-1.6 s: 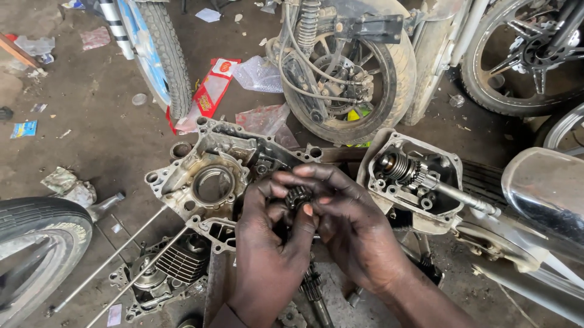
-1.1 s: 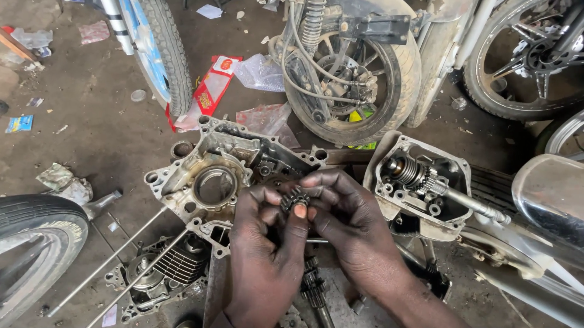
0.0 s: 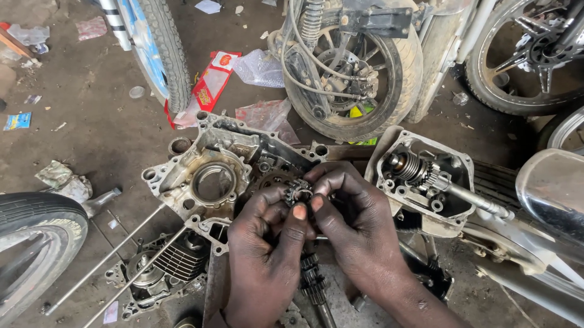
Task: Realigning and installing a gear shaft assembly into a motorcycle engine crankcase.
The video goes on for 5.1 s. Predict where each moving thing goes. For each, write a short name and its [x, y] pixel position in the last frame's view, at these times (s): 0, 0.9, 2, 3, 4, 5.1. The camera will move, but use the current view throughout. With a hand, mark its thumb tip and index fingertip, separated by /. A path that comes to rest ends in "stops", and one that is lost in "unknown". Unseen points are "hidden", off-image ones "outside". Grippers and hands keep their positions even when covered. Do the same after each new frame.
small steel pinion gear: [299, 193] [299, 201] [238, 184] [260, 181] [293, 194] [294, 195]
transmission shaft with gears: [313, 284] [313, 284] [311, 274] [342, 234] [322, 214] [321, 215]
left hand: [304, 208]/[298, 194] [301, 215]/[304, 208] [239, 193]/[236, 188] [267, 194]/[272, 189] [290, 212]/[296, 184] [285, 202]/[281, 191]
right hand: [312, 195]/[317, 206] [311, 201]/[316, 195] [294, 307]/[301, 249] [342, 217]/[328, 200] [311, 227]/[310, 200] [299, 234]/[322, 181]

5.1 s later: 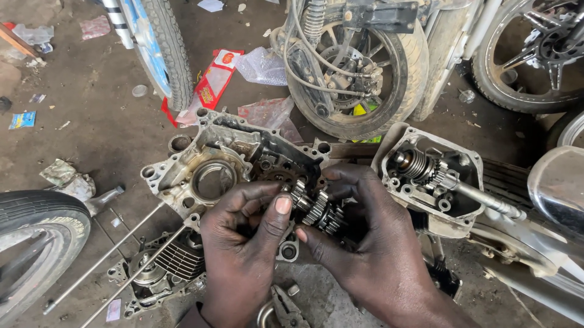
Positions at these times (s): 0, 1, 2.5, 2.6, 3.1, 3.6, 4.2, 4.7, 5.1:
small steel pinion gear: [297, 193] [306, 204] [303, 204] [302, 204] [302, 203] [300, 207] [266, 241] stops
transmission shaft with gears: [324, 213] [329, 222] [331, 223] [330, 223] [331, 223] [326, 223] [290, 248] [291, 252] [290, 253]
left hand: [287, 201]/[283, 189] [296, 207]/[296, 193] [293, 209]/[293, 195] [293, 210]/[293, 196] [293, 208]/[292, 198] [288, 206]/[292, 193] [161, 186]/[239, 153] [226, 244]/[267, 153] [251, 268]/[242, 147]
right hand: [301, 234]/[325, 178] [298, 231]/[301, 194] [299, 241]/[327, 183] [300, 238]/[319, 187] [300, 239]/[322, 185] [297, 237]/[301, 193] [268, 265]/[263, 223] [272, 264]/[261, 224] [261, 268]/[257, 225]

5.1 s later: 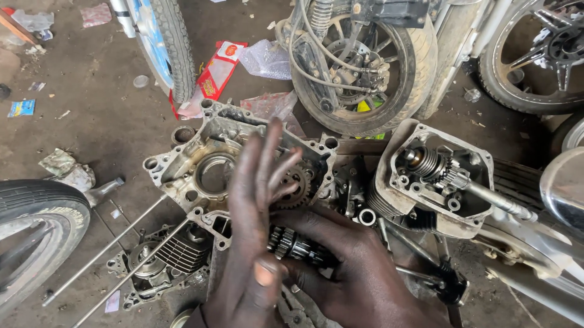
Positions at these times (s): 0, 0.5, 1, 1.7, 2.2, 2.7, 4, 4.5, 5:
small steel pinion gear: [275, 239] [270, 243] [267, 239] [272, 241] [298, 206] [302, 205] [306, 201] [307, 194] [308, 195]
transmission shaft with gears: [299, 248] [294, 252] [291, 250] [295, 249] [316, 219] [323, 220] [333, 216] stops
left hand: [262, 263]/[252, 137] [234, 253]/[205, 135] [236, 267]/[196, 137] [211, 231]/[215, 138] [283, 203]/[288, 186] [286, 203]/[291, 189] [287, 197]/[290, 188] [289, 195]/[271, 194] [288, 197]/[272, 197]
right hand: [269, 263]/[265, 218] [279, 265]/[262, 223] [277, 263]/[258, 212] [276, 259]/[261, 228] [297, 232]/[291, 192] [298, 234]/[300, 189] [310, 226]/[318, 188] stops

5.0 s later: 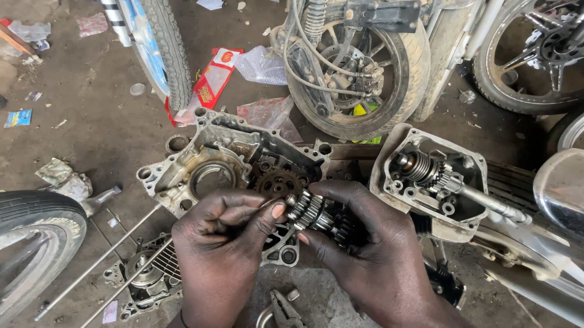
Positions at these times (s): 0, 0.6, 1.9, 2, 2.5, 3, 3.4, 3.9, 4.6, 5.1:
small steel pinion gear: [300, 204] [297, 208] [288, 221] [289, 221] [291, 223] [294, 225] [295, 228] [300, 228] [311, 229] [314, 239]
transmission shaft with gears: [327, 220] [323, 223] [315, 234] [315, 234] [318, 236] [319, 238] [323, 241] [324, 242] [322, 242] [320, 251]
thin steel washer: [274, 201] hidden hidden hidden hidden hidden hidden [286, 220] [301, 224] [306, 225]
left hand: [281, 206]/[265, 206] [256, 198]/[268, 173] [268, 218]/[308, 168] [268, 221]/[307, 168] [274, 220]/[315, 174] [278, 226]/[315, 177] [270, 224]/[318, 180] [274, 230]/[322, 184] [294, 236]/[331, 198] [299, 229]/[344, 211]
right hand: [301, 233]/[311, 193] [297, 236]/[306, 196] [289, 249]/[301, 204] [291, 249]/[301, 205] [296, 249]/[304, 210] [298, 254]/[307, 207] [296, 257]/[309, 209] [298, 262]/[297, 202] [333, 214]/[334, 206] [318, 215]/[312, 213]

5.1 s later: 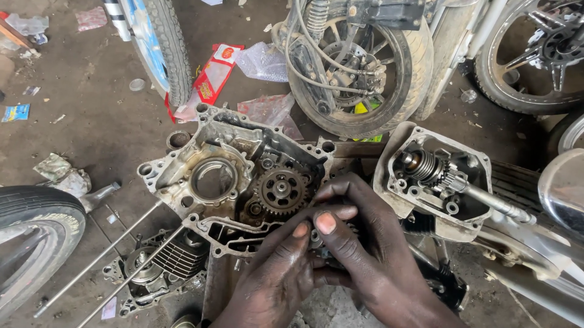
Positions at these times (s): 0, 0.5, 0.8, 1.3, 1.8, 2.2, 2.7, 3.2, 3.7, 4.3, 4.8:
small steel pinion gear: [318, 238] [322, 245] [321, 244] [319, 243] [318, 243] [316, 238] [319, 236] [316, 231] [301, 223] [281, 208] [305, 220]
transmission shaft with gears: [325, 251] [326, 253] [328, 250] [322, 248] [320, 251] [317, 250] [322, 250] [335, 241] [326, 235] [304, 224] [316, 239]
thin steel washer: [310, 224] [315, 225] [317, 225] [316, 231] [315, 236] [313, 233] [316, 234] [308, 231] [294, 219] [273, 205] [301, 217]
left hand: [304, 227]/[349, 210] [304, 231]/[348, 215] [319, 239]/[352, 210] [303, 230]/[346, 214] [305, 229]/[346, 222] [300, 225]/[338, 222] [306, 226]/[335, 215] [291, 223]/[302, 192] [278, 213]/[299, 184] [259, 208]/[294, 185] [287, 215]/[320, 189]
right hand: [323, 214]/[316, 211] [326, 218]/[318, 230] [323, 212]/[323, 227] [323, 212]/[332, 237] [321, 214]/[338, 240] [319, 220]/[320, 245] [327, 222]/[302, 215] [306, 250]/[298, 210] [314, 260]/[299, 195] [328, 223]/[305, 212] [327, 213]/[294, 201]

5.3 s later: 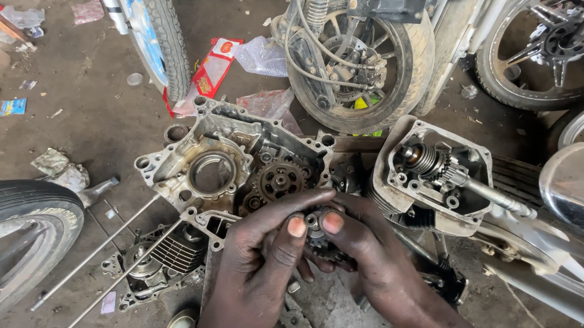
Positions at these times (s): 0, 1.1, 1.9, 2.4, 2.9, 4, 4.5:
small steel pinion gear: [315, 226] [315, 169] [309, 171] [287, 186] [289, 199] [282, 201] [278, 204]
transmission shaft with gears: [324, 244] [322, 205] [311, 211] [299, 209] [298, 216] [293, 216] [290, 216]
thin steel washer: [313, 222] [314, 164] [306, 166] [285, 181] [288, 195] [280, 197] [276, 200]
aluminium crankcase half with long studs: [235, 170] [230, 175] [222, 163] [210, 156] [218, 161] [216, 159] [213, 162]
left hand: [301, 220]/[327, 191] [194, 185]/[173, 193] [196, 187]/[155, 173] [185, 193]/[127, 164] [145, 197]/[124, 159] [126, 180]/[169, 153] [156, 186]/[169, 165]
right hand: [321, 216]/[303, 240] [327, 162]/[306, 191] [301, 187]/[303, 212] [280, 204]/[290, 204] [273, 215]/[307, 193] [266, 217]/[276, 192] [291, 225]/[289, 192]

